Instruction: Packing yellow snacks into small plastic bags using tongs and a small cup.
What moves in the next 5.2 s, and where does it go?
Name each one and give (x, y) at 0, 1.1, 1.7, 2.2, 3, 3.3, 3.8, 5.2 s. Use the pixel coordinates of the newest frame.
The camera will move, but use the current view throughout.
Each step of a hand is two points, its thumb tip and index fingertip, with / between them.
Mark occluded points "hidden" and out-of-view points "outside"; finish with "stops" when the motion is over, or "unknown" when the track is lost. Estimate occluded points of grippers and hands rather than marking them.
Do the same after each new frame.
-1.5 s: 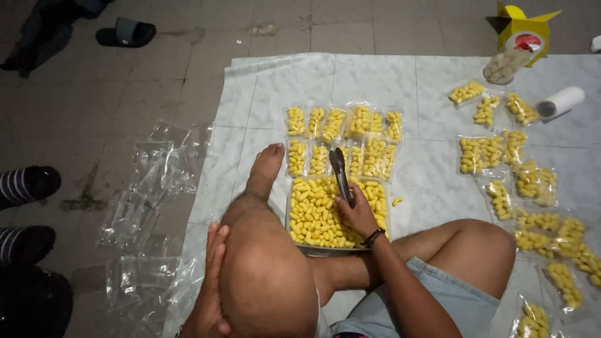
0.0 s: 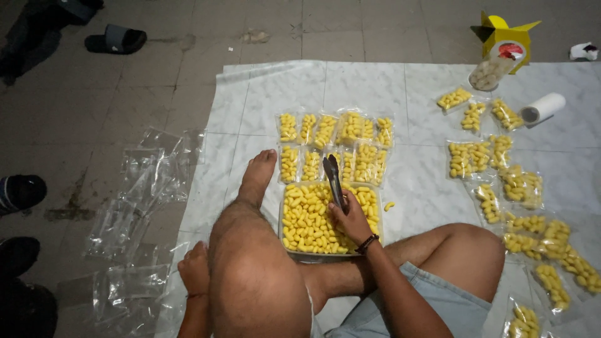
metal tongs: (335, 184) (426, 142) (396, 158) (409, 155) (359, 196) (361, 194) (395, 174) (357, 193)
small clear plastic bag: hidden (367, 163) (351, 171) (345, 155) (340, 150) (339, 151) (337, 159) (336, 156)
left hand: (207, 250)/(204, 249) (352, 114)/(363, 126) (368, 149)/(380, 138) (362, 172)/(359, 151) (354, 154)/(355, 139) (353, 160)/(355, 138) (344, 169)/(345, 155) (348, 163)/(347, 150)
right hand: (331, 206)/(334, 195) (388, 166)/(404, 159) (369, 185)/(374, 171) (407, 177)/(405, 157) (370, 208)/(370, 196) (373, 204)/(372, 193) (402, 193)/(400, 168) (365, 201)/(364, 189)

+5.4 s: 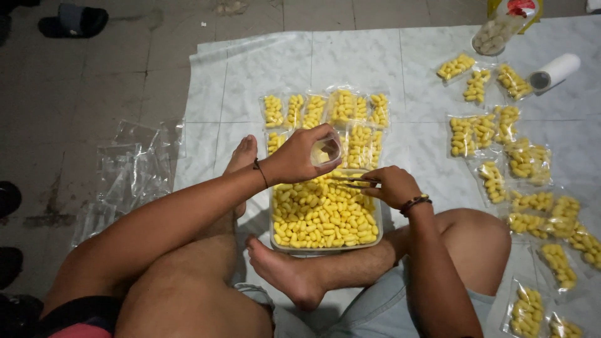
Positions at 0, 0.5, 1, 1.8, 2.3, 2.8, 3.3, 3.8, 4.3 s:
metal tongs: (357, 183) (393, 167) (398, 157) (360, 176) (364, 173) (375, 172) (393, 156) (357, 181) (359, 179)
small clear plastic bag: (324, 154) (323, 158) (322, 157) (319, 154) (318, 154) (323, 165) (319, 156) (310, 148) (311, 150)
left hand: (338, 160)/(338, 145) (335, 168)/(336, 149) (336, 167)/(336, 148) (335, 163)/(334, 146) (331, 163)/(331, 146) (336, 175)/(336, 156) (335, 165)/(335, 138) (331, 147)/(324, 131) (332, 158)/(324, 130)
right hand: (366, 193)/(365, 179) (404, 188)/(402, 160) (402, 181)/(404, 153) (370, 189)/(369, 175) (376, 186)/(371, 169) (383, 192)/(379, 164) (394, 180)/(395, 150) (366, 193)/(365, 178) (368, 191)/(364, 175)

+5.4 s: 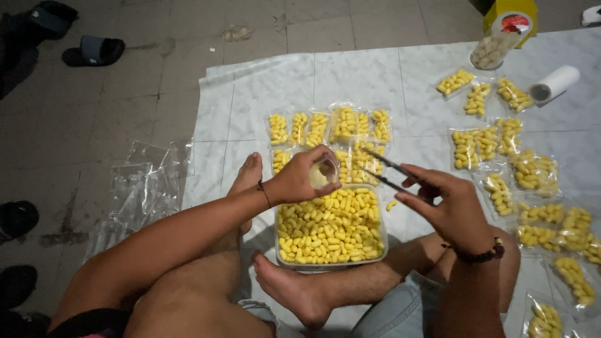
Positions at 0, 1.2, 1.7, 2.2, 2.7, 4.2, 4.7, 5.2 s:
metal tongs: (397, 178) (363, 193) (373, 188) (391, 179) (344, 197) (382, 185) (398, 170) (366, 195)
small clear plastic bag: (322, 174) (315, 164) (329, 176) (321, 167) (316, 163) (323, 172) (312, 156) (308, 148)
left hand: (337, 186)/(334, 164) (330, 171)/(328, 151) (336, 191)/(339, 167) (335, 178)/(331, 160) (332, 170)/(327, 155) (335, 191)/(333, 150) (328, 154)/(321, 134) (328, 160)/(321, 132)
right hand: (400, 199)/(403, 166) (374, 208)/(371, 187) (385, 212)/(381, 178) (400, 205)/(399, 171) (356, 210)/(352, 194) (389, 210)/(391, 174) (401, 192)/(404, 164) (371, 209)/(374, 193)

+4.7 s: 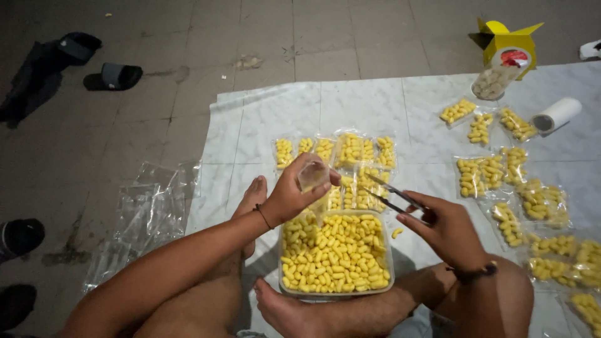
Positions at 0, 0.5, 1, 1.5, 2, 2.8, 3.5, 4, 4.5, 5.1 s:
metal tongs: (398, 200) (367, 223) (347, 231) (346, 238) (347, 239) (366, 231) (360, 225) (359, 231) (334, 236) (365, 214)
small clear plastic bag: (315, 186) (310, 178) (325, 182) (321, 181) (320, 181) (319, 192) (325, 218) (315, 192) (321, 193) (320, 196)
left hand: (330, 185)/(323, 166) (330, 190)/(323, 162) (332, 195)/(335, 167) (333, 192)/(332, 166) (330, 193)/(330, 168) (321, 208)/(325, 185) (331, 239)/(338, 212) (330, 199)/(326, 180) (332, 207)/(328, 192) (327, 212)/(328, 192)
right hand: (402, 221)/(404, 194) (373, 237)/(375, 221) (353, 243)/(353, 226) (355, 245)/(353, 232) (358, 247)/(353, 229) (374, 243)/(371, 225) (366, 244)/(371, 218) (368, 243)/(368, 229) (340, 246)/(337, 228) (368, 228)/(374, 212)

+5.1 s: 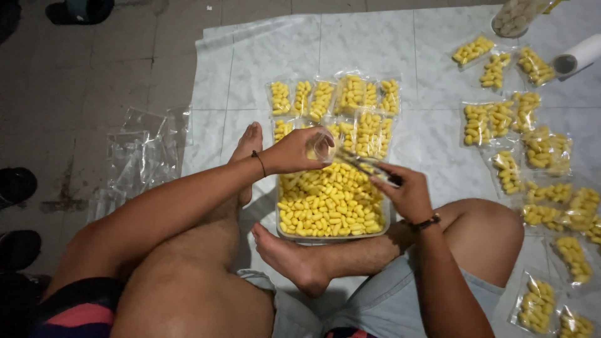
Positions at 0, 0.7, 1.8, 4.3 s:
metal tongs: (368, 168) (371, 166) (349, 184) (459, 200)
small clear plastic bag: (321, 148) (321, 154) (315, 147) (332, 133)
left hand: (327, 165)/(330, 144) (329, 176)/(331, 149) (326, 159)/(327, 139) (342, 149)/(339, 103)
right hand: (370, 182)/(377, 166) (372, 183)/(382, 161) (357, 196)/(357, 179) (463, 249)/(518, 219)

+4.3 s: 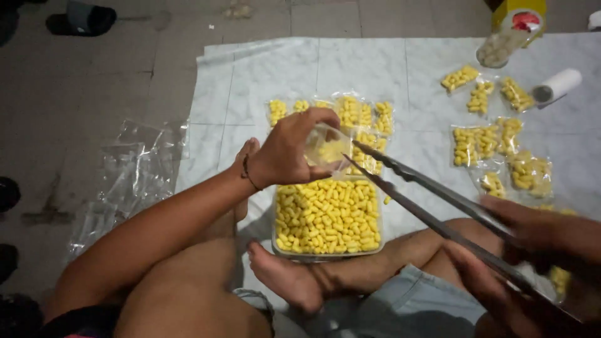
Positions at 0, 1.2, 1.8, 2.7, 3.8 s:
metal tongs: (451, 218) hidden (364, 204) (354, 214) (396, 191)
small clear plastic bag: (328, 150) (320, 143) (309, 135) (316, 143) (325, 169)
left hand: (337, 166)/(335, 122) (339, 155)/(332, 117) (321, 150)/(318, 117) (323, 156)/(323, 130) (331, 187)/(340, 159)

